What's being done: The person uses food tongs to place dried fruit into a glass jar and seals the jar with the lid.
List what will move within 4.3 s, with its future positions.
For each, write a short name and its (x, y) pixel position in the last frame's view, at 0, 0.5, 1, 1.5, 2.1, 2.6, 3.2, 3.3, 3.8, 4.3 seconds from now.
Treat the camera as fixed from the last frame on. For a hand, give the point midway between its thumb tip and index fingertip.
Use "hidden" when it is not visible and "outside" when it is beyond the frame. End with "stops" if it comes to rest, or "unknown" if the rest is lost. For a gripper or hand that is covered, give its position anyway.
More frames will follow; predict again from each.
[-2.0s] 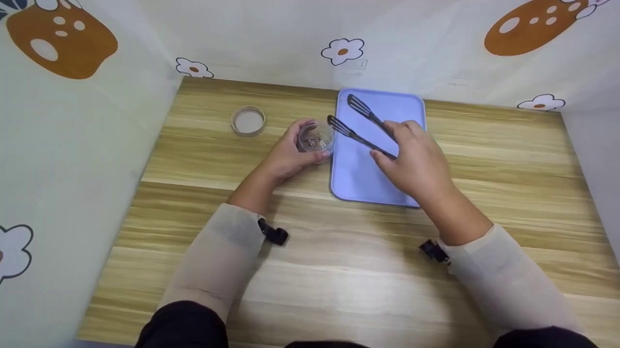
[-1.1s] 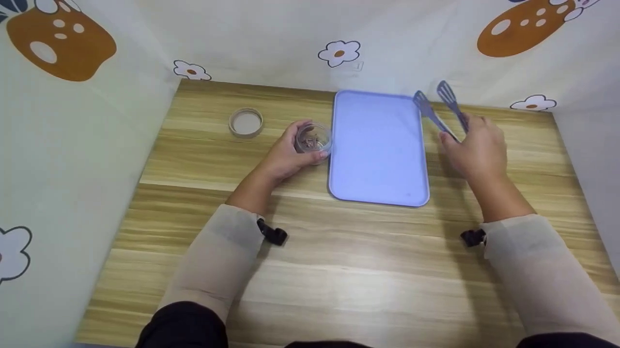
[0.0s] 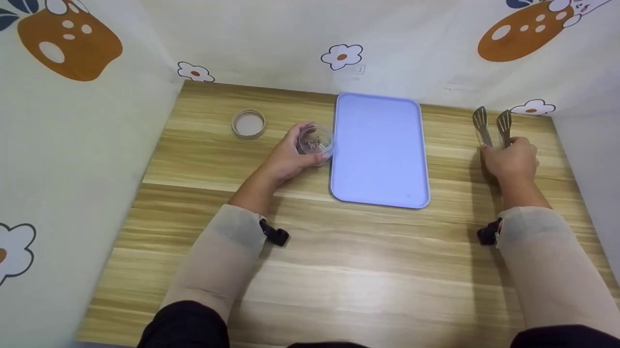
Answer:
left hand: (318, 142) (317, 142) (313, 141) (309, 143) (307, 142) (305, 141) (304, 140) (304, 139) (297, 132) (253, 109)
right hand: (496, 143) (495, 143) (478, 125) (421, 116) (360, 116) (321, 123) (312, 136) (312, 138) (312, 144) (311, 145)

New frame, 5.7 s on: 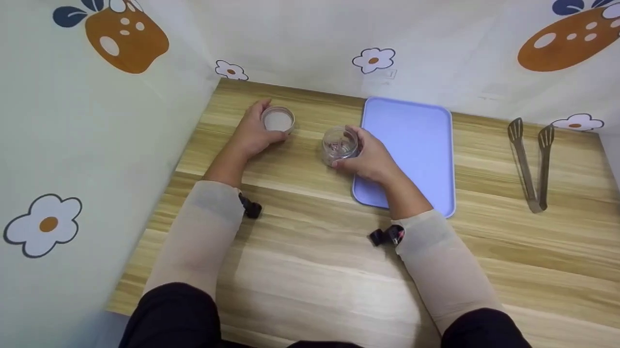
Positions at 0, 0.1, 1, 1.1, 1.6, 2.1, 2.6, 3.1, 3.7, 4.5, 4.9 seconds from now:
round beige jar lid: (277, 120) (278, 118) (297, 113) (298, 113) (306, 114) (317, 127) (320, 134) (324, 135) (323, 137) (324, 135) (322, 140)
left hand: (275, 120) (277, 118) (293, 114) (294, 115) (306, 114) (319, 125) (323, 135) (329, 122) (325, 140) (330, 136) (323, 142)
right hand: (336, 148) (335, 147) (331, 137) (331, 137) (325, 139) (322, 141) stops

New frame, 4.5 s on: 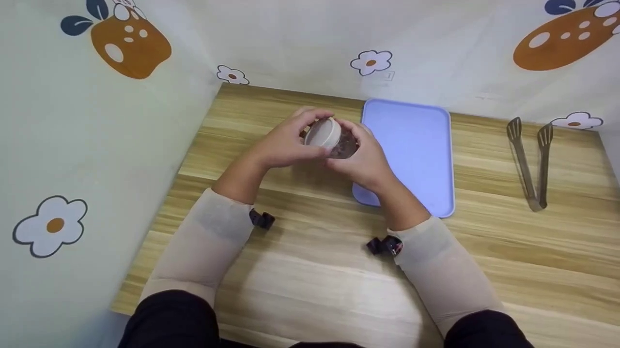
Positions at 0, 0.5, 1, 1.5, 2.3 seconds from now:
round beige jar lid: (323, 135) (321, 141) (328, 128) (332, 126) (334, 140)
left hand: (328, 136) (322, 143) (317, 130) (322, 136) (326, 148)

